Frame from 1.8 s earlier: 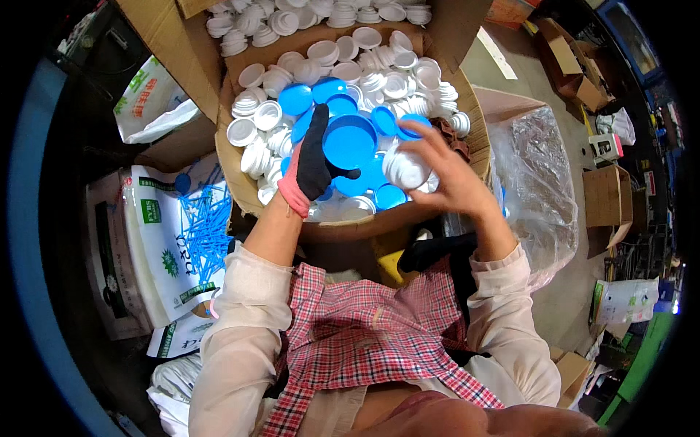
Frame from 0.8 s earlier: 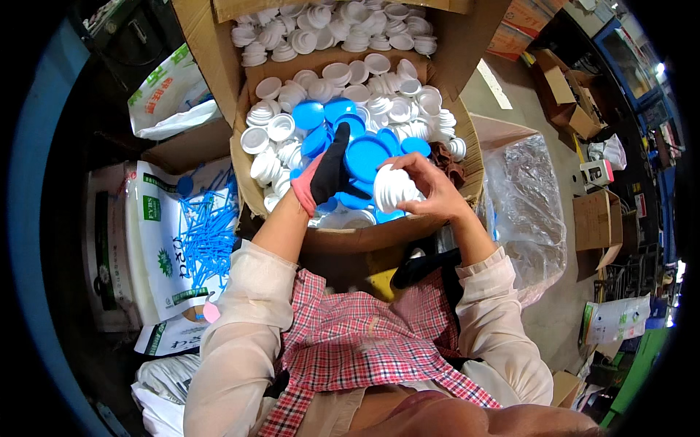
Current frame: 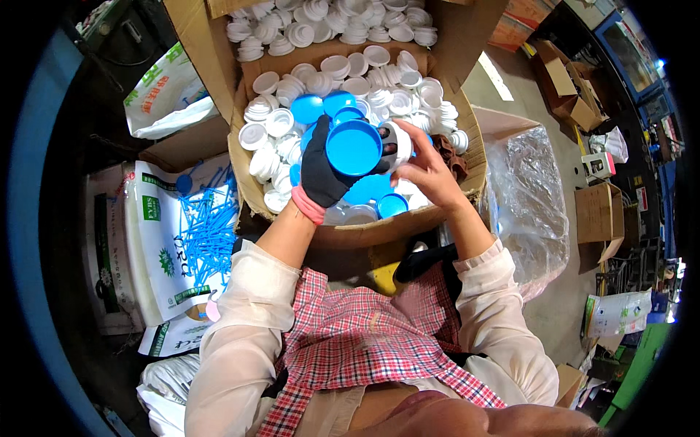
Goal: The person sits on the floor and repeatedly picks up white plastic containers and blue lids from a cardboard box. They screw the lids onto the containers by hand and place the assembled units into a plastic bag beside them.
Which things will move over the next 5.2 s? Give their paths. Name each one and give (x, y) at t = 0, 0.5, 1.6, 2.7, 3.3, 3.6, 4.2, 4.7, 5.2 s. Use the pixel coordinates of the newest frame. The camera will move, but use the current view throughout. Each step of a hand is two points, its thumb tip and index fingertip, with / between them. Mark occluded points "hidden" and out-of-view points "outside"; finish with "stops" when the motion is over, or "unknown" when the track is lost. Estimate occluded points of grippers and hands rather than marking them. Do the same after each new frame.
blue plastic lid: (353, 147) (360, 149) (364, 144) (390, 153) (384, 145) (402, 151) hidden hidden hidden
white ribbed plastic container: (397, 146) (397, 154) (379, 154) (393, 164) (391, 152) (404, 156) hidden hidden hidden
blue plastic lid: hidden hidden hidden hidden hidden hidden hidden (388, 194) (363, 151)
left hand: (334, 125)/(364, 124) (344, 129)/(373, 125) (389, 168)/(382, 127) (386, 176)/(376, 151) (363, 137)/(389, 145) (379, 149)/(390, 149) (380, 203)/(381, 189) (382, 185)/(379, 174) (348, 128)/(373, 127)
right hand: (399, 168)/(395, 125) (396, 182)/(408, 135) (385, 185)/(390, 139) (411, 120)/(398, 147) (408, 135)/(400, 135) (424, 143)/(417, 144) (491, 176)/(491, 172) (414, 186)/(414, 188) (426, 143)/(431, 146)

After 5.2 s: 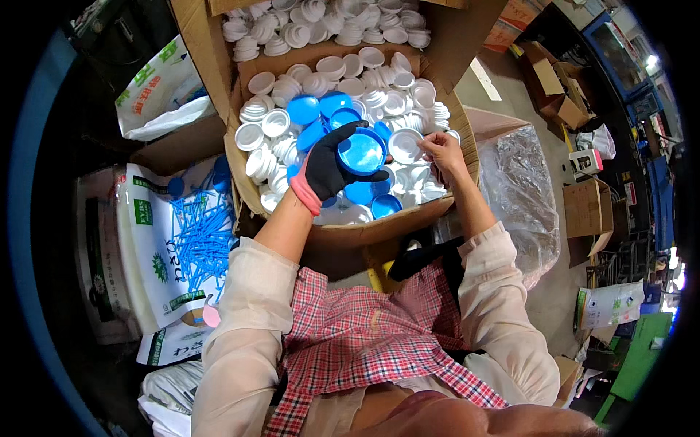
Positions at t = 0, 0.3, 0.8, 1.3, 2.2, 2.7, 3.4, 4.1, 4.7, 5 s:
blue plastic lid: (361, 152) (358, 150) (357, 146) (361, 146) (369, 138) (368, 150) (371, 146) (394, 155) (381, 153) (495, 139)
white ribbed plastic container: (406, 145) (406, 145) (403, 153) (419, 146) (374, 191) (386, 158) (385, 160) (398, 166) (383, 154) (489, 149)
left hand: (346, 129)/(370, 128) (332, 121)/(369, 120) (328, 117)/(372, 116) (343, 128)/(375, 125) (365, 141)/(360, 108) (376, 152)/(387, 134) (393, 171)/(384, 130) (389, 177)/(380, 153) (367, 135)/(381, 144) (361, 146)/(365, 148)
right hand: (419, 143)/(424, 146) (427, 142)/(422, 135) (424, 137)/(405, 138) (411, 174)/(421, 125) (388, 211)/(374, 170) (387, 182)/(395, 142) (388, 183)/(392, 143) (421, 124)/(407, 149) (401, 139)/(391, 146) (504, 149)/(503, 148)

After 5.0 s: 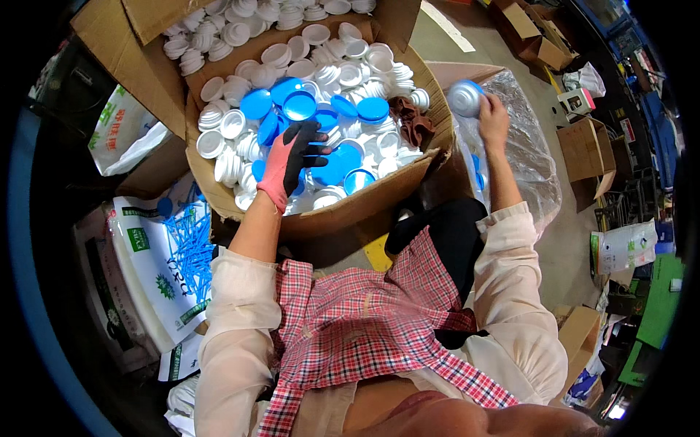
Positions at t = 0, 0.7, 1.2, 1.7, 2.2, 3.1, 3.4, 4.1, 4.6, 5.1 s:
blue plastic lid: hidden hidden (315, 118) (314, 109) (303, 117) (312, 131) (312, 130) (319, 119) (345, 127) (397, 91)
white ribbed plastic container: hidden hidden (365, 161) (330, 153) (373, 133) (331, 132) (328, 131) (333, 129) (352, 136) (400, 102)
left hand: (312, 127)/(320, 127) (319, 162)/(325, 153) (309, 140)/(300, 110) (299, 139)/(301, 104) (261, 103)/(309, 84) (346, 156)/(324, 106) (344, 154)/(321, 103) (344, 141)/(327, 99) (348, 156)/(329, 128) (334, 131)/(324, 116)
right hand: (479, 99)/(479, 99) (396, 135)/(390, 133) (370, 148)/(369, 139) (342, 144)/(342, 137) (389, 123)/(400, 118) (334, 156)/(332, 112) (332, 156)/(330, 114) (341, 146)/(343, 94) (365, 88)/(355, 116) (399, 99)/(406, 86)

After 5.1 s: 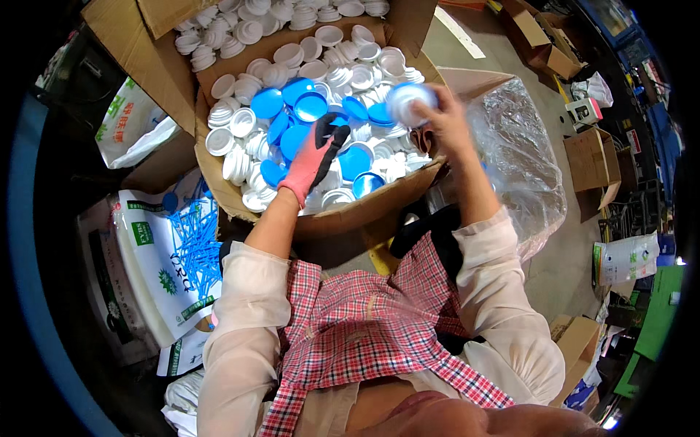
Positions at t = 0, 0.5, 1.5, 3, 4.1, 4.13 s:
blue plastic lid: (369, 186) (369, 186) (301, 111) (301, 123) (319, 130) (318, 130)
white ribbed plastic container: hidden hidden hidden (389, 121) (336, 134) (335, 135)
left hand: (345, 133)/(336, 118) (351, 150)/(344, 143) (281, 114)/(279, 114) (259, 103)/(303, 82) (344, 157)/(329, 104) (344, 154)/(329, 104)
right hand: (412, 104)/(419, 91) (462, 129)/(464, 123) (352, 199)/(349, 193) (416, 101)/(392, 90) (343, 160)/(339, 116) (343, 159)/(338, 116)

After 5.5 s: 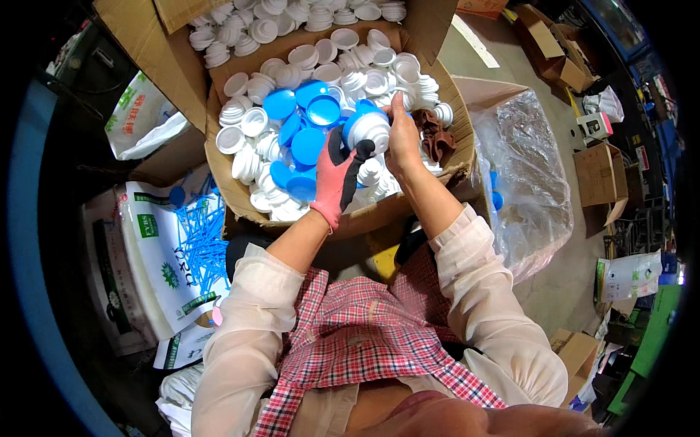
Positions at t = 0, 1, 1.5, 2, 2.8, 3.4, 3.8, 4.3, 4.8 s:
blue plastic lid: hidden hidden (328, 178) (327, 124) (337, 125) (326, 142) (322, 141) (326, 140) (350, 125)
white ribbed plastic container: hidden (366, 171) (367, 168) (353, 160) (371, 133) (343, 141) (337, 145) (338, 146) (360, 137)
left hand: (360, 152)/(341, 129) (307, 176)/(315, 162) (320, 172)/(326, 159) (305, 149)/(318, 129) (308, 117)/(331, 111) (305, 122)/(341, 111) (346, 152)/(339, 119) (356, 162)/(339, 119) (360, 152)/(343, 125)
right hand: (399, 95)/(377, 113) (490, 188)/(496, 185) (373, 175)/(370, 153) (369, 178)/(349, 144) (384, 157)/(378, 108) (353, 166)/(346, 121) (353, 170)/(338, 127) (357, 169)/(336, 131) (377, 106)/(369, 120)

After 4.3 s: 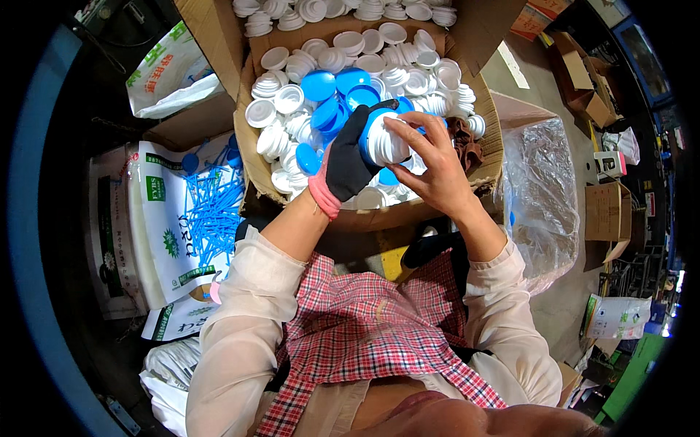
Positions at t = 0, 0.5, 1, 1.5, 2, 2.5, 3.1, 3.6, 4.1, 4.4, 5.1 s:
blue plastic lid: (372, 131) (396, 121) (398, 127) (524, 184) hidden hidden hidden hidden hidden hidden hidden
white ribbed plastic container: (388, 140) (406, 135) (404, 138) (519, 189) hidden hidden hidden hidden hidden hidden hidden
blue plastic lid: (388, 177) (388, 177) (388, 177) (388, 177) (388, 177) (384, 149) (364, 120) (355, 113) (373, 126) (368, 126) (371, 122)
white ribbed plastic container: hidden hidden hidden hidden hidden hidden (407, 112) (426, 124) (412, 134) (409, 136) (390, 132)
left hand: (398, 159)/(389, 113) (402, 150)/(388, 120) (394, 146)/(379, 121) (368, 131)/(361, 119) (380, 135)/(375, 129) (374, 166)/(376, 128) (335, 87)/(380, 90) (313, 85)/(369, 83) (340, 97)/(381, 99) (340, 104)/(373, 96) (391, 152)/(380, 113)
right hand: (398, 166)/(390, 125) (428, 108)/(415, 120) (427, 94)/(409, 116) (515, 186)/(529, 181) (419, 173)/(420, 159) (391, 155)/(391, 149) (422, 126)/(432, 123) (445, 141)/(437, 98) (421, 141)/(410, 113) (402, 163)/(406, 110) (393, 163)/(403, 113)

